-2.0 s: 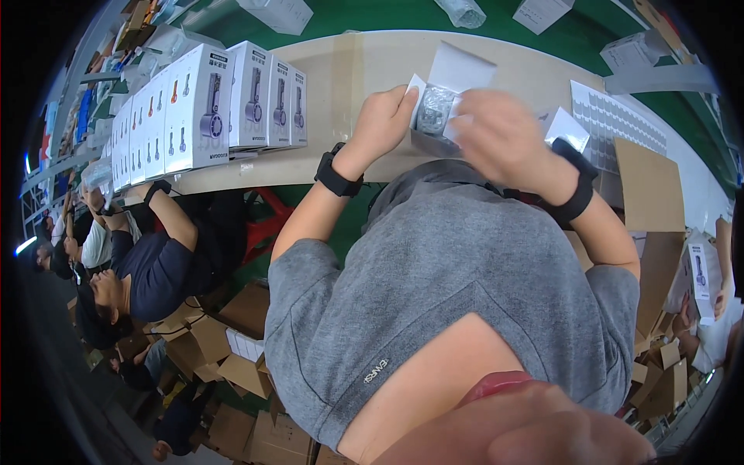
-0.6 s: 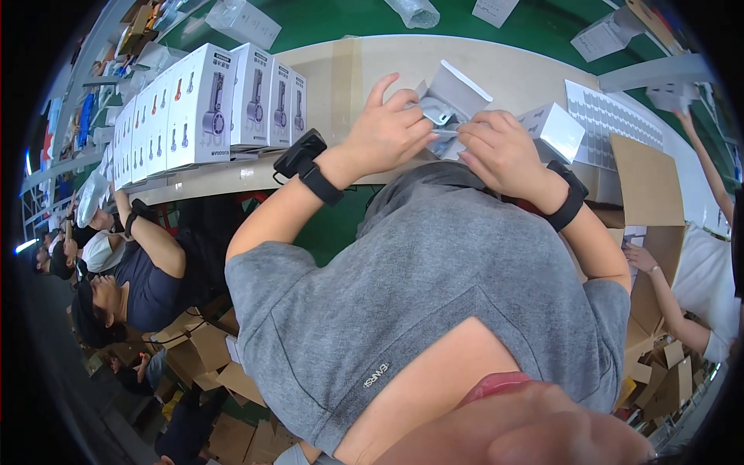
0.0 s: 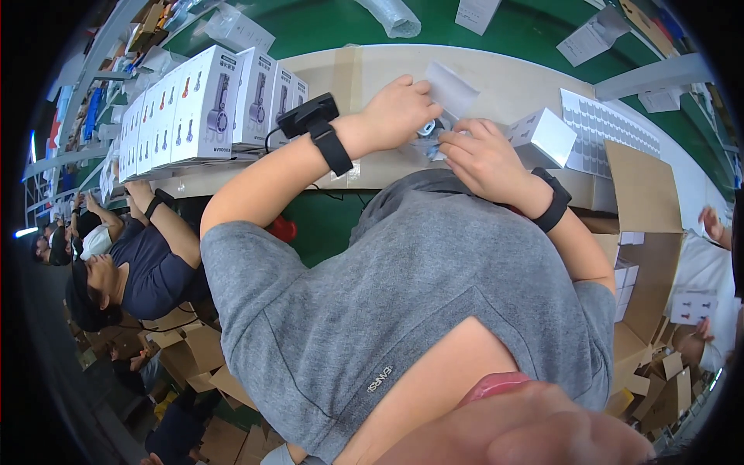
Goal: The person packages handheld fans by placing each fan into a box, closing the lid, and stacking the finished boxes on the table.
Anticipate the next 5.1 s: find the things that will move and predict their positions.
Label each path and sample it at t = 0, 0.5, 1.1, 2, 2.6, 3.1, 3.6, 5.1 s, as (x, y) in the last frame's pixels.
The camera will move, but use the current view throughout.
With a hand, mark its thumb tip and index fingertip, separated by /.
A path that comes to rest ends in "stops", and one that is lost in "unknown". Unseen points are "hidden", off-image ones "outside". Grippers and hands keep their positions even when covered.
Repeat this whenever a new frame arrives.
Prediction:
white fan box: (439, 119) (476, 120) (482, 122) (487, 92) outside outside stops
white fan box: (541, 138) (541, 138) (541, 138) (541, 138) (533, 145) (534, 144) (509, 118) (482, 163)
left hand: (420, 128)/(428, 116) (459, 153)/(493, 103) (461, 143)/(496, 105) (479, 143)/(465, 64) (501, 23)/outside (351, 453)/outside (507, 183)/(517, 73) (458, 195)/(494, 124)
right hand: (458, 161)/(450, 149) (469, 151)/(467, 133) (465, 150)/(469, 133) (537, 113)/(541, 76) (543, 166)/(562, 113) (540, 164)/(555, 112) (526, 152)/(543, 80) (523, 197)/(500, 136)

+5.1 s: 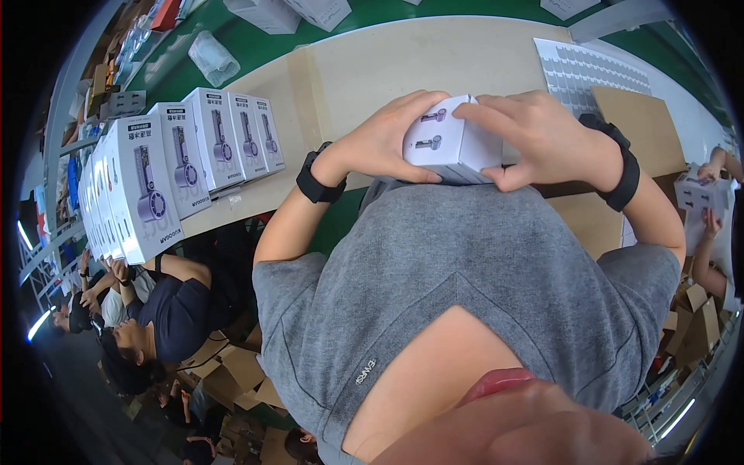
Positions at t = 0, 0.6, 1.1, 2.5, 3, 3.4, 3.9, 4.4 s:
white fan box: (453, 139) (457, 123) (462, 116) (495, 93) (489, 92) (514, 107) (496, 93) (499, 87)
left hand: (435, 183)/(453, 99) (457, 156)/(439, 92) (466, 157)/(437, 82) (438, 131)/(409, 104) (463, 83)/(458, 55) (501, 100)/(511, 80) (485, 112)/(484, 99) (473, 107)/(472, 101)
right hand: (501, 170)/(460, 113) (498, 132)/(448, 92) (504, 103)/(470, 62) (527, 45)/(512, 33) (524, 120)/(512, 109) (535, 142)/(531, 130) (521, 107)/(520, 103) (503, 95)/(508, 86)

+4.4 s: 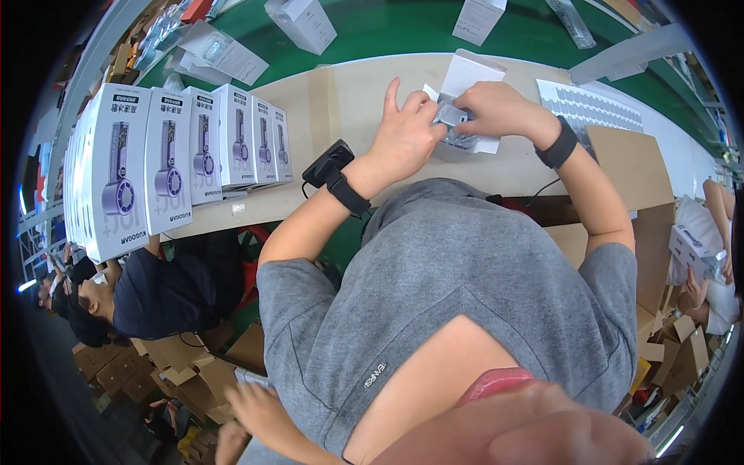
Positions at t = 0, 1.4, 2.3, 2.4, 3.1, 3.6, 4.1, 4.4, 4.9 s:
white fan box: (464, 116) (489, 105) (463, 5) stops
white fan box: hidden hidden (152, 171) (157, 177) (467, 131) (447, 124) (445, 130) (474, 128) (490, 127)
left hand: (437, 133)/(436, 128) (478, 160)/(463, 80) (196, 175)/(133, 235) (195, 178)/(134, 236) (442, 180)/(379, 44) (462, 147)/(487, 97) (452, 156)/(479, 110) (456, 163)/(447, 109) (463, 106)/(449, 122)
right hand: (466, 123)/(473, 115) (534, 146)/(541, 93) (505, 25)/(534, 11) (508, 24)/(536, 10) (480, 159)/(444, 71) (507, 133)/(503, 91) (513, 153)/(496, 127) (526, 115)/(519, 81) (494, 166)/(488, 146)

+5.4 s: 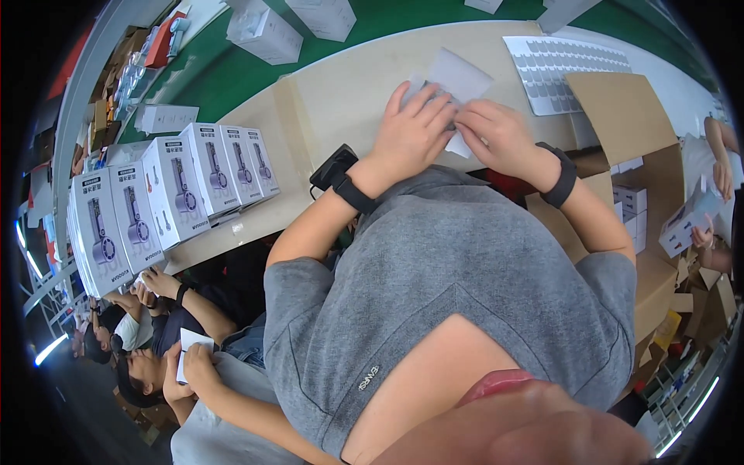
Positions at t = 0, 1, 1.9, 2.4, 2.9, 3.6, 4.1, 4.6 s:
white fan box: (448, 113) (459, 111) (403, 74) outside outside stops
white fan box: (177, 188) (177, 188) (177, 188) (174, 193) (208, 158) (431, 79) (444, 116) (439, 117)
left hand: (448, 128)/(448, 109) (434, 122)/(441, 102) (379, 90)/(357, 56) (198, 196)/(161, 231) (227, 202)/(205, 205) (420, 98)/(389, 65) (439, 115)/(426, 67) (415, 122)/(391, 70)
right hand: (471, 134)/(460, 118) (480, 139)/(475, 128) (422, 123)/(427, 53) (362, 14)/outside (332, 112)/(275, 44) (470, 105)/(435, 72) (468, 156)/(439, 79) (468, 146)/(428, 77)

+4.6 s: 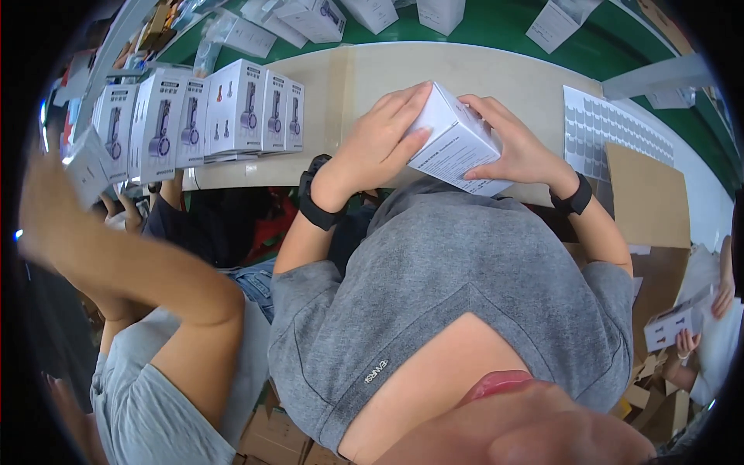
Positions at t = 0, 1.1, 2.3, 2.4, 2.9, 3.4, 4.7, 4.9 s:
white fan box: (457, 142) (458, 157) (454, 131) (445, 126) (432, 116) (468, 128) (436, 121) (433, 109)
blue handheld fan in bubble wrap: hidden hidden hidden hidden (423, 117) (469, 130) (436, 112) (430, 103)
left hand: (431, 140)/(428, 86) (419, 136)/(429, 103) (453, 168)/(433, 89) (461, 161)/(438, 89) (426, 109)/(424, 77) (446, 128)/(452, 111) (444, 151)/(399, 93) (456, 158)/(408, 97)
right hand: (474, 176)/(462, 102) (476, 180)/(464, 118) (476, 67)/(467, 67) (472, 67)/(461, 75) (458, 161)/(445, 133) (493, 168)/(489, 151) (454, 145)/(450, 127) (448, 131)/(450, 120)

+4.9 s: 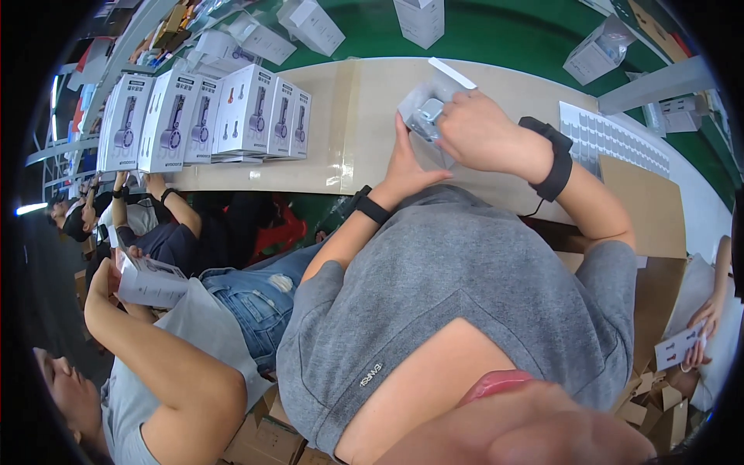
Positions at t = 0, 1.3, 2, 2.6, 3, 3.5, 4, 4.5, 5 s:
white fan box: (430, 119) (428, 135) (385, 177) (410, 191) (403, 192) (417, 195) (440, 165) (435, 129) (430, 145)
blue handheld fan in bubble wrap: (428, 113) (387, 111) (359, 145) (372, 155) (372, 157) (385, 153) (419, 135) (428, 81) (408, 66)
left hand: (452, 169)/(407, 109) (398, 122)/(386, 99) (331, 155)/(354, 118) (368, 173)/(383, 127) (366, 180)/(387, 134) (372, 172)/(398, 129) (432, 150)/(424, 108) (424, 134)/(424, 81) (441, 146)/(421, 83)
right hand: (445, 139)/(446, 129) (449, 128)/(435, 99) (427, 228)/(426, 185) (414, 171)/(378, 157) (430, 181)/(400, 170) (435, 175)/(409, 160) (429, 124)/(413, 108) (439, 41)/(425, 41) (422, 21)/(407, 23)

